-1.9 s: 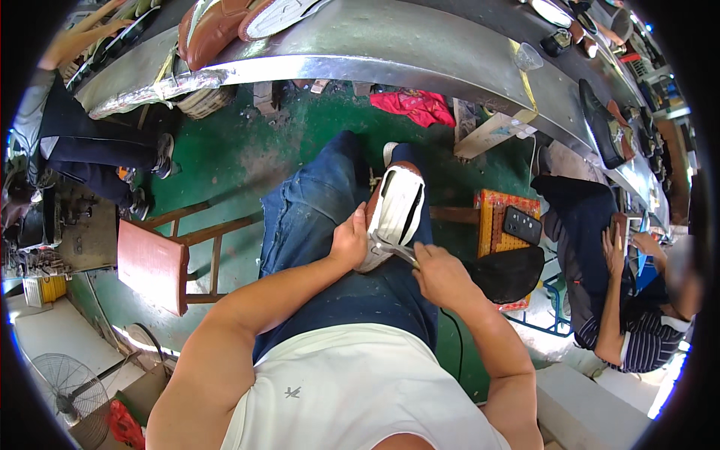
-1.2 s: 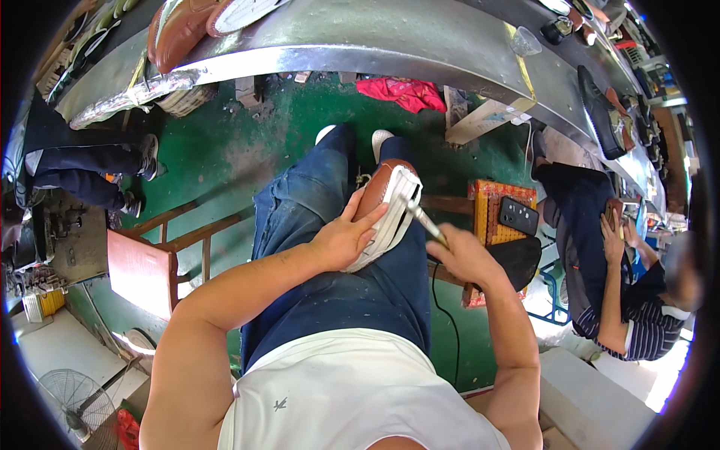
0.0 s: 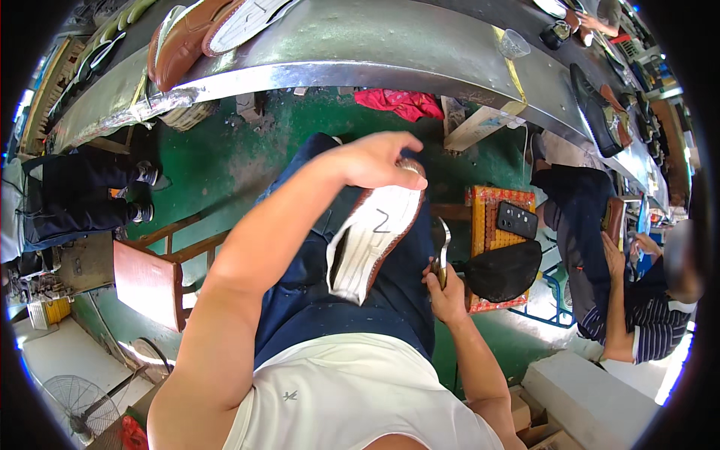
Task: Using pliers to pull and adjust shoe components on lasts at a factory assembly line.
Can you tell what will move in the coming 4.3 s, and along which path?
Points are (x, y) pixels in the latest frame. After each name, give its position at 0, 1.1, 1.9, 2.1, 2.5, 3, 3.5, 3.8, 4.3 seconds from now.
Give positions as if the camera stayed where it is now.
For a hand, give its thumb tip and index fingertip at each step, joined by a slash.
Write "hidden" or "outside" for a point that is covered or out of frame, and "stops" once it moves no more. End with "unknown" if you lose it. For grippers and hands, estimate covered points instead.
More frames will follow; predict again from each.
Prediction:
metal lasting pliers: (442, 253) (392, 262) (413, 254) (399, 228) (398, 232) (402, 282) (402, 303) (399, 252) (402, 284)
brown leather shoe on last: (376, 233) (378, 237) (384, 229) (387, 233) (381, 239) (374, 244) (382, 249) (386, 239) (387, 113)
left hand: (412, 188)/(413, 148) (369, 237)/(366, 212) (370, 245)/(387, 220) (369, 247)/(376, 214) (370, 246)/(356, 212) (376, 249)/(370, 211) (365, 283)/(359, 241) (369, 264)/(363, 224) (350, 101)/(405, 114)
right hand: (429, 276)/(430, 263) (399, 281)/(402, 267) (421, 256)/(410, 267) (413, 237)/(416, 248) (406, 242)/(414, 250) (408, 304)/(416, 297) (410, 308)/(412, 323) (407, 275)/(407, 282) (409, 267)/(425, 240)

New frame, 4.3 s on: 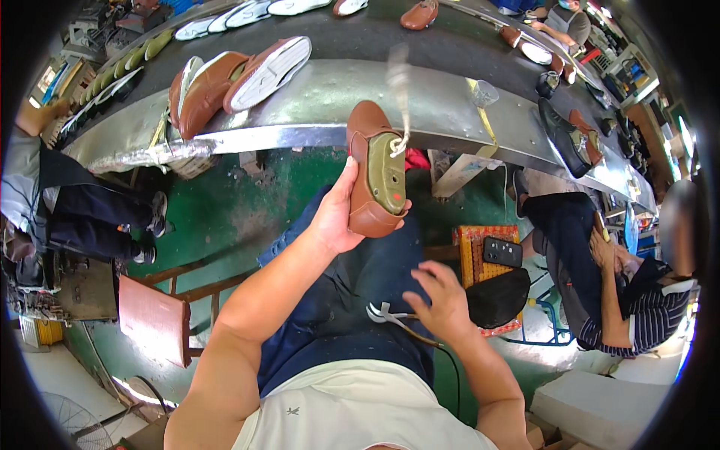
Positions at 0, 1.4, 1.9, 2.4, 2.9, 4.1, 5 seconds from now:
metal lasting pliers: (399, 322) (399, 322) (399, 322) (392, 323) (438, 297) (389, 325) hidden
brown leather shoe on last: (376, 169) (396, 109) (396, 34) (447, 54) stops
brown leather shoe on last: (268, 75) (268, 75) (273, 71) (362, 284) (365, 266) (346, 248) (374, 288)
left hand: (347, 159)/(390, 168) (347, 95)/(341, 67) (262, 91)/(246, 78) (341, 314)/(334, 275) (381, 240)/(382, 210) (341, 253)/(323, 203) (357, 271)/(352, 248)
right hand: (403, 297)/(415, 272) (389, 147)/(423, 112) (398, 62)/(413, 51) (404, 336)/(409, 312) (432, 321)/(427, 316) (395, 327)/(395, 300) (394, 283)/(376, 293)

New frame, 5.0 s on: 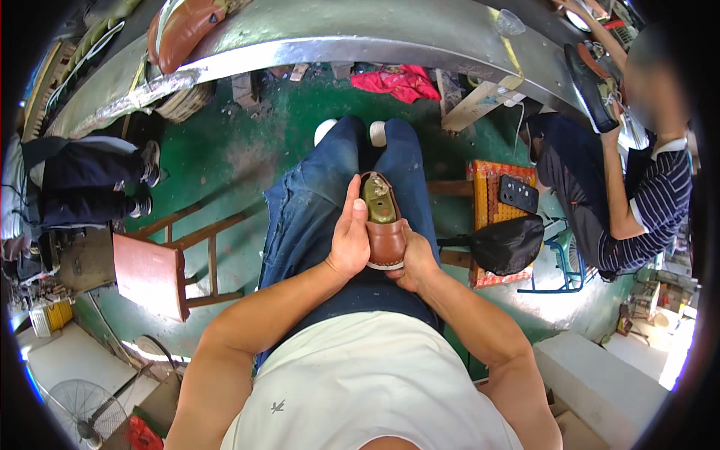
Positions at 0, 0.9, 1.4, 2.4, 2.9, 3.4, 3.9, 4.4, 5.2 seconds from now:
metal lasting pliers: hidden (398, 255) (398, 255) (427, 269) (452, 245) (453, 262) (454, 253) (413, 229) (405, 203)
brown leather shoe on last: (382, 223) (385, 136) (383, 137) (368, 213) (337, 188) (367, 228) (386, 215) (396, 214) (384, 196)
left hand: (365, 203)/(358, 177) (376, 155)/(395, 116) (377, 163)/(375, 107) (349, 182)/(360, 190) (328, 156)/(354, 139) (337, 196)/(356, 207) (363, 199)/(353, 206) (372, 249)/(365, 202) (368, 202)/(367, 181)
right hand: (405, 218)/(385, 230) (385, 167)/(388, 108) (385, 152)/(388, 112) (437, 296)/(429, 284) (450, 269)/(445, 234) (482, 274)/(472, 249) (445, 280)/(440, 275) (436, 247)/(429, 221) (422, 229)/(423, 211)

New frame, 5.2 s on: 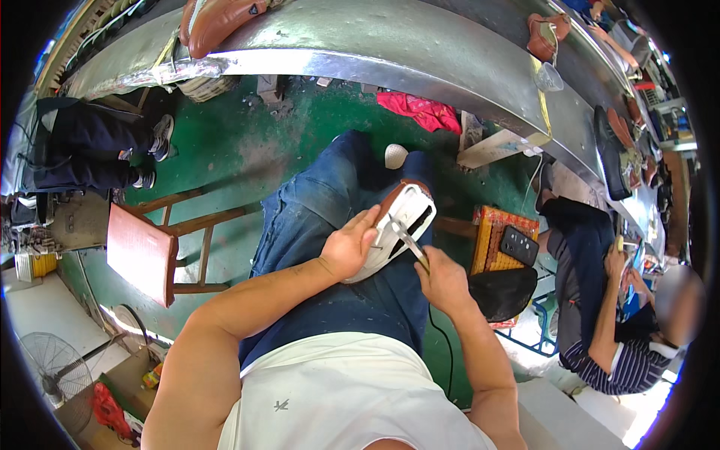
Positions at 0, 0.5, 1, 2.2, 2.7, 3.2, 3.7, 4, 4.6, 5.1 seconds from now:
metal lasting pliers: (411, 243) (421, 228) (408, 229) (410, 274) (411, 264) (412, 257) (415, 253) (405, 241) (423, 252) (411, 219)
brown leather shoe on last: (390, 231) (394, 231) (390, 233) (390, 244) (387, 244) (389, 245) (390, 243) (386, 234) (386, 236) (388, 242)
left hand: (373, 231)/(376, 209) (382, 244)/(396, 216) (363, 248)/(358, 218) (371, 252)/(371, 240) (375, 247)/(373, 217) (385, 257)/(382, 213) (381, 252)/(377, 210) (377, 243)/(372, 203) (379, 243)/(397, 214) (382, 253)/(389, 219)
right hand: (420, 267)/(425, 249) (425, 242)/(427, 236) (411, 258)/(414, 251) (422, 302)/(421, 277) (428, 278)/(434, 265) (436, 269)/(437, 246) (428, 272)/(431, 268) (408, 261)/(415, 255) (424, 264)/(420, 270) (419, 236)/(428, 247)

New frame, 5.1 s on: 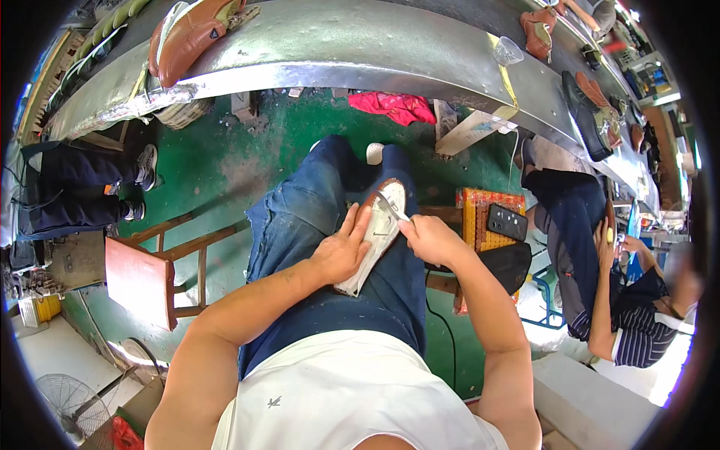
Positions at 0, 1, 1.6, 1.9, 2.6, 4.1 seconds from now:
metal lasting pliers: (395, 211) (387, 282) (389, 284) (389, 284) hidden (362, 257)
brown leather shoe on last: (372, 236) (370, 106) (397, 36) outside outside outside
black shoe with white insole: hidden outside outside outside outside (319, 7)
black shoe with white insole: hidden outside outside outside outside (248, 22)
left hand: (367, 247)/(370, 213) (328, 100)/(376, 107) (371, 15)/(407, 23) outside outside (304, 47)/(290, 6)
right hand: (400, 225)/(412, 235) (391, 297)/(404, 285) (424, 207)/(432, 192) (459, 108)/(469, 88) (469, 80)/(481, 68) (390, 263)/(401, 242)

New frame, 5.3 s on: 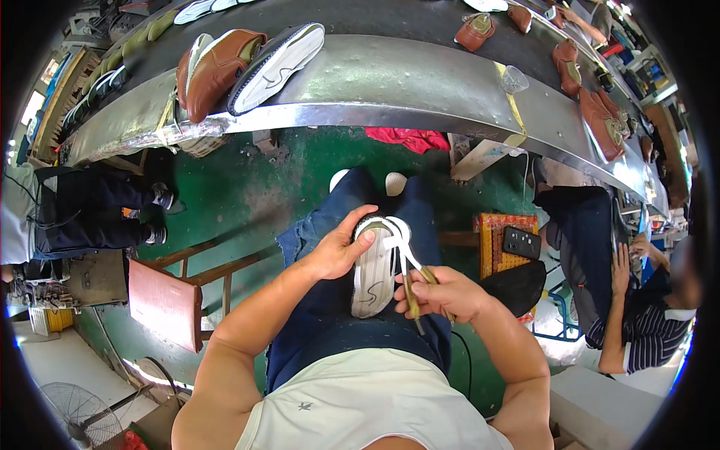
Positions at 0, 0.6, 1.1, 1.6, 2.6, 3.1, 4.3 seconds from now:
metal lasting pliers: (407, 264) (404, 252) (398, 255) (417, 232) (431, 288) (395, 292) (414, 274)
black shoe with white insole: (376, 268) (372, 253) (369, 257) (372, 256) (397, 268) stops
left hand: (373, 235)/(375, 208) (369, 224)/(370, 203) (364, 230)/(370, 207) (370, 225)/(372, 205) (375, 297)/(373, 248) (367, 258)/(372, 252) (381, 303)/(373, 251)
right hand: (412, 284)/(399, 283) (399, 267)/(401, 260) (400, 267)/(405, 254) (402, 261)/(408, 265) (439, 309)/(444, 294) (413, 316)/(420, 301) (427, 292)/(430, 292)

